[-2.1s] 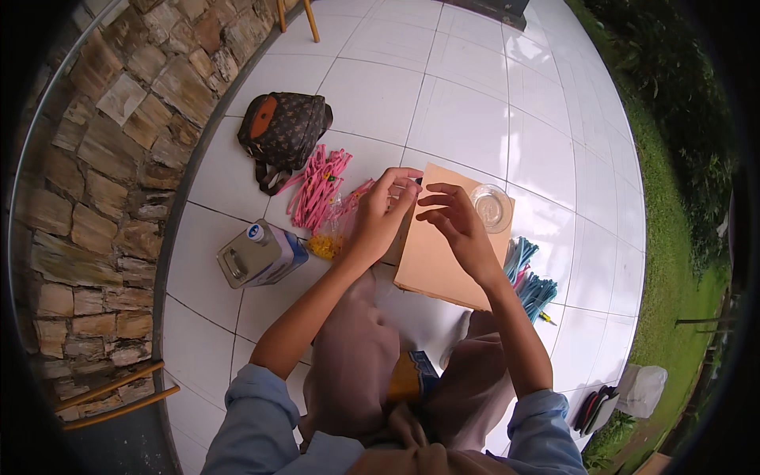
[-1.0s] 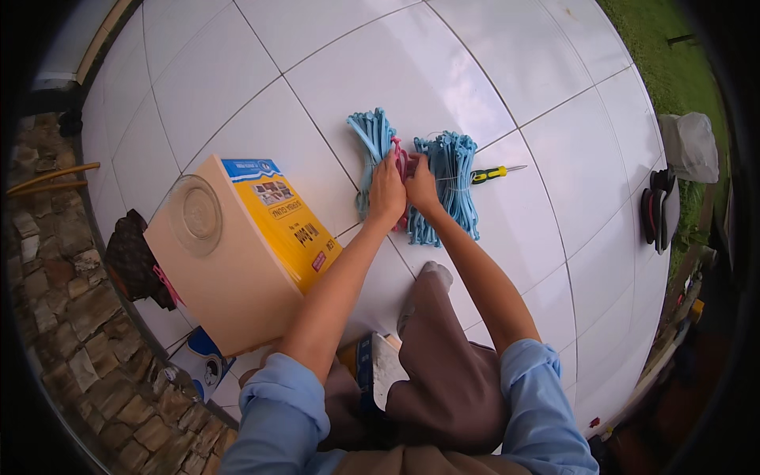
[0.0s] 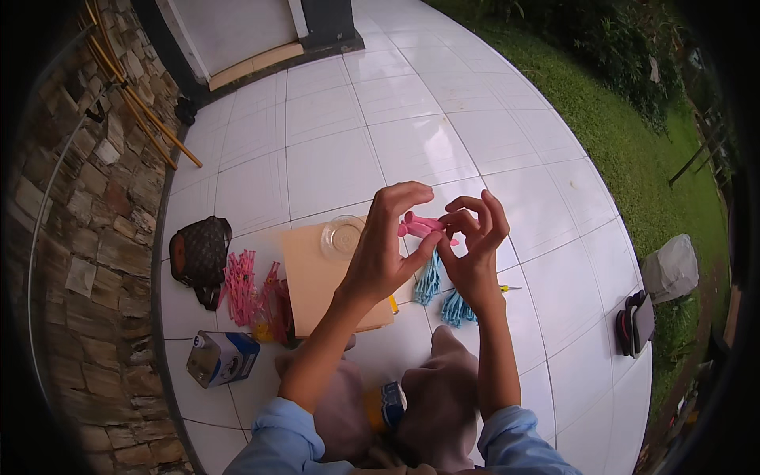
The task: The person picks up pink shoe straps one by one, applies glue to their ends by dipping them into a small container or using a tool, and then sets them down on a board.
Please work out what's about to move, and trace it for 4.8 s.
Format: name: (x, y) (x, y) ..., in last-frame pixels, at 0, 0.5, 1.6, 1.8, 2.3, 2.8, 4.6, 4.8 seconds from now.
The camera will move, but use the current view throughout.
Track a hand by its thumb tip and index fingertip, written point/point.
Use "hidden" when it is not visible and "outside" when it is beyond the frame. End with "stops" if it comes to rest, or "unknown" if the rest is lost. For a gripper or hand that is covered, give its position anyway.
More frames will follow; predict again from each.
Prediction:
pink sandal straps: (423, 227) (256, 216) (321, 280) (315, 265) (335, 229) (357, 232) (386, 243) (395, 269)
left hand: (432, 232)/(421, 201) (241, 227)/(234, 212) (290, 272)/(276, 247) (295, 268)/(289, 250) (327, 259)/(322, 241) (322, 243)/(330, 249) (339, 247)/(329, 244) (359, 274)/(352, 273)
right hand: (440, 231)/(482, 191) (313, 209)/(334, 148) (376, 247)/(451, 141) (337, 287)/(443, 142) (328, 216)/(394, 139) (422, 190)/(476, 130) (386, 248)/(391, 184) (400, 267)/(412, 227)

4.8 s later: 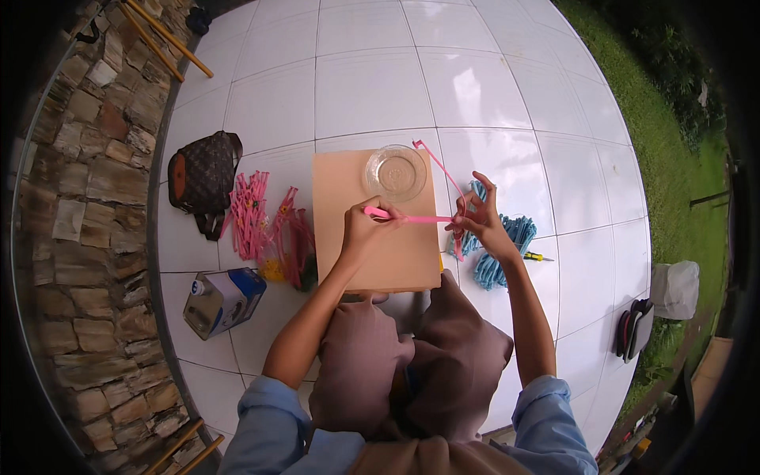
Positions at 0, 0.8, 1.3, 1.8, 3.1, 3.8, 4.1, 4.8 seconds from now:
pink sandal straps: (444, 218) (428, 214) (428, 217) (429, 217) (421, 215) stops
left hand: (404, 220)/(395, 217) (392, 219)/(380, 221) (390, 221)/(375, 223) (388, 220)/(375, 221) (388, 219)/(375, 220) (391, 218)/(382, 219) (389, 220)/(391, 215) (387, 222)/(398, 217)
right hand: (455, 219)/(474, 174) (440, 217)/(462, 169) (439, 217)/(463, 171) (438, 202)/(457, 177) (428, 216)/(449, 178) (426, 217)/(444, 179) stops

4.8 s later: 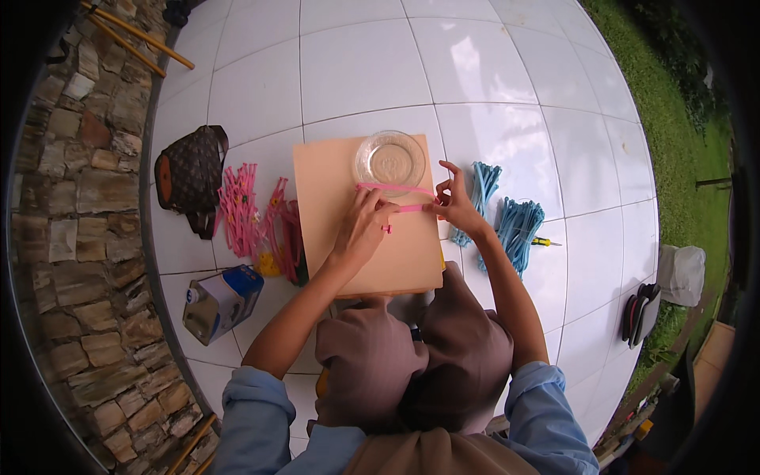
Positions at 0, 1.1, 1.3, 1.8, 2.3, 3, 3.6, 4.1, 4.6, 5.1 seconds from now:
left hand: (384, 217)/(396, 210) (415, 245)/(408, 202) (417, 249)/(413, 203) (414, 249)/(413, 205) (415, 247)/(414, 205) (411, 246)/(415, 208) (414, 246)/(414, 210) (415, 245)/(413, 212) (415, 245)/(409, 215) (405, 245)/(404, 209)
right hand: (423, 207)/(440, 164) (432, 188)/(447, 165) (440, 174)/(457, 159) (435, 191)/(450, 173) (437, 194)/(455, 172) (431, 184)/(399, 158) (422, 191)/(398, 162) (419, 195)/(401, 171) (439, 200)/(421, 179) (447, 211)/(416, 206)

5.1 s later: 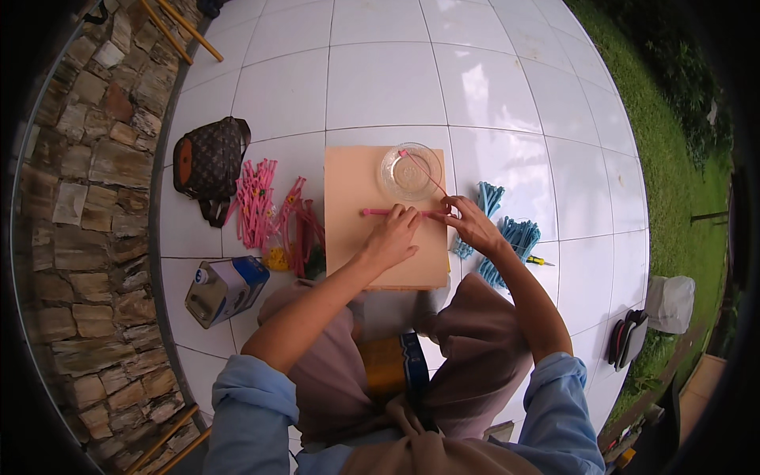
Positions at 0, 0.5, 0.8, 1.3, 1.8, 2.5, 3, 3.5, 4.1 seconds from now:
pink sandal straps: (430, 214) (430, 212) (438, 213) (469, 223) (529, 219) (543, 434) (571, 455) (563, 281) (510, 266)
left hand: (415, 248)/(418, 215) (416, 248)/(418, 216) (417, 248)/(418, 217) (403, 253)/(401, 241) (502, 298)/(508, 313) (511, 395)/(533, 374) (544, 425)/(529, 408) (530, 283)/(512, 265) (416, 197)/(424, 195)
right hand: (455, 220)/(429, 213) (453, 219)/(431, 209) (452, 206)/(458, 182) (486, 214)/(512, 182) (593, 204)/(628, 102) unknown

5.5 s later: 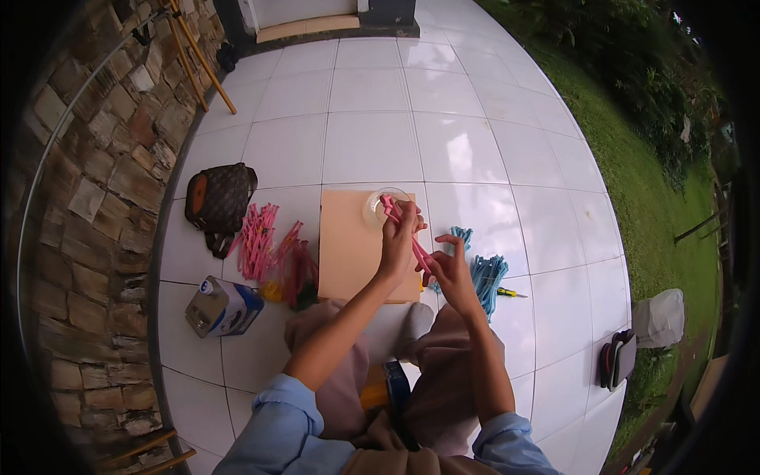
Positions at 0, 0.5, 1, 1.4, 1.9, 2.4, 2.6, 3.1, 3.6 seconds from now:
pink sandal straps: (419, 253) (427, 239) (437, 252) (430, 248) (413, 245) stops
left hand: (410, 201)/(418, 207) (399, 210)/(396, 217) (407, 243)/(400, 248) (389, 241)/(385, 238) (372, 240)/(365, 239) (372, 236)/(366, 234) (375, 242)/(375, 238) (380, 257)/(394, 242) (382, 260)/(397, 241)
right hand: (428, 259)/(436, 243) (445, 259)/(456, 234) (444, 258)/(453, 235) (437, 250)/(447, 231) (418, 245)/(430, 232) (419, 242)/(431, 229) (418, 243)/(430, 229) (418, 242)/(428, 226) (424, 241)/(430, 225)

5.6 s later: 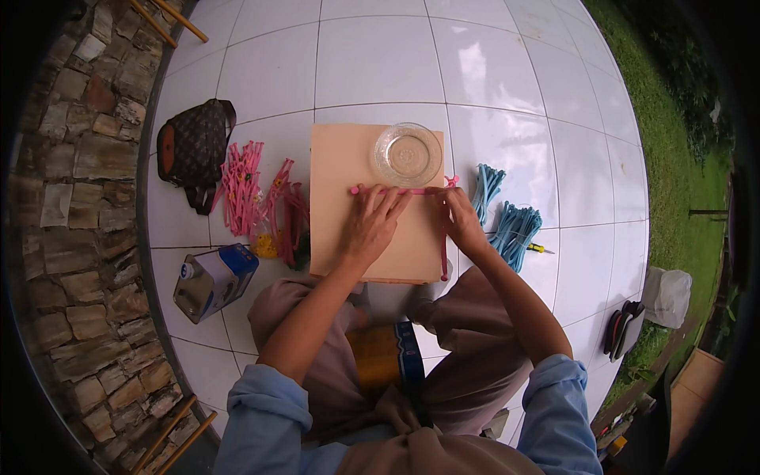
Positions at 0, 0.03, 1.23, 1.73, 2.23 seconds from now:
right hand: (442, 211)/(437, 196) (442, 211)/(436, 196) (444, 205)/(433, 178) (441, 197)/(413, 167) (439, 198)/(419, 169)

